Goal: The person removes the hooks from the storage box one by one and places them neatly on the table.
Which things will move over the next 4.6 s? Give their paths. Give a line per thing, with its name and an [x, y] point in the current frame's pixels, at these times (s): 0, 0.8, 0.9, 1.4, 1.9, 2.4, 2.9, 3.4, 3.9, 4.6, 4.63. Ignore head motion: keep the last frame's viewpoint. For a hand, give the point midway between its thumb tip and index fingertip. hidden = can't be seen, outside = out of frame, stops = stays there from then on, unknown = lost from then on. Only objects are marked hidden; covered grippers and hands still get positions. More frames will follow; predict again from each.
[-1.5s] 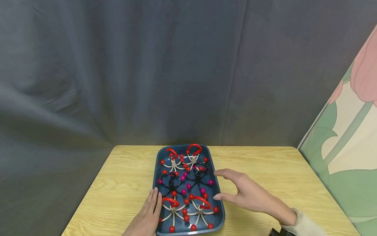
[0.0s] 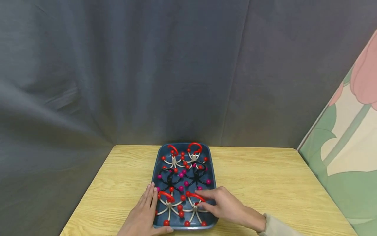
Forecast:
white multi-prong hook with red hanger and red balls: [195, 207] [195, 207] [195, 207] [196, 207] [195, 204] [200, 195] [215, 181] [229, 166] [232, 162] [229, 158] [229, 158]
right hand: [200, 199] [202, 201] [202, 201] [203, 200] [203, 195] [210, 181] [227, 164] [242, 151] [243, 148] [237, 143] [237, 143]

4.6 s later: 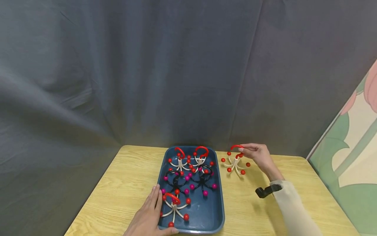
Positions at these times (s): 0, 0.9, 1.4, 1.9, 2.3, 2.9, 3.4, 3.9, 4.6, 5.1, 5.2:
right hand: [244, 148] [242, 148] [242, 146] [238, 144] [222, 152] [191, 183] [180, 196] [178, 199] [179, 198] [177, 199] [176, 199]

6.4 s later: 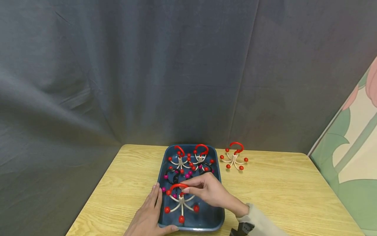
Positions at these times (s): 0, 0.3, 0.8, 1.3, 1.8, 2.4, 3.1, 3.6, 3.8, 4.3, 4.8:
white multi-prong hook with red hanger and red balls: [181, 200] [185, 191] [203, 178] [227, 168] [250, 161] [261, 159] [262, 157] [260, 155] [258, 156] stops
right hand: [186, 190] [193, 180] [214, 166] [243, 156] [267, 150] [277, 148] [275, 146] [271, 145] [269, 146] stops

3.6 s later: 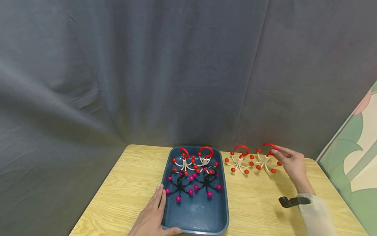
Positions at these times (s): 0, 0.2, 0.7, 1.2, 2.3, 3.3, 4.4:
right hand: [278, 149] [276, 150] [272, 151] [274, 151] [271, 143] [230, 161] [216, 171]

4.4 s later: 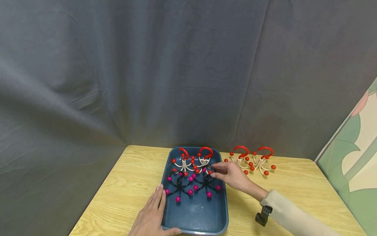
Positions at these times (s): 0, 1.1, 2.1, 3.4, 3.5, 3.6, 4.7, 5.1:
black multi-prong hook with magenta balls: [206, 180] [206, 181] [211, 171] [244, 174] [245, 174] [245, 174] [243, 177] [242, 178]
right hand: [215, 171] [213, 173] [221, 161] [255, 165] [255, 165] [255, 165] [251, 168] [251, 168]

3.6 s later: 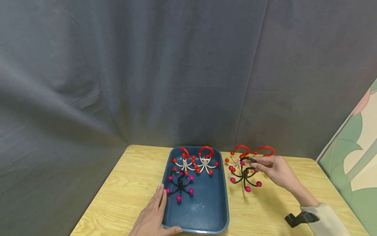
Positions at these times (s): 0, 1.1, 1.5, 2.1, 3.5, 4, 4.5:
right hand: [256, 165] [252, 167] [252, 168] [252, 167] [218, 154] [199, 161] [185, 170]

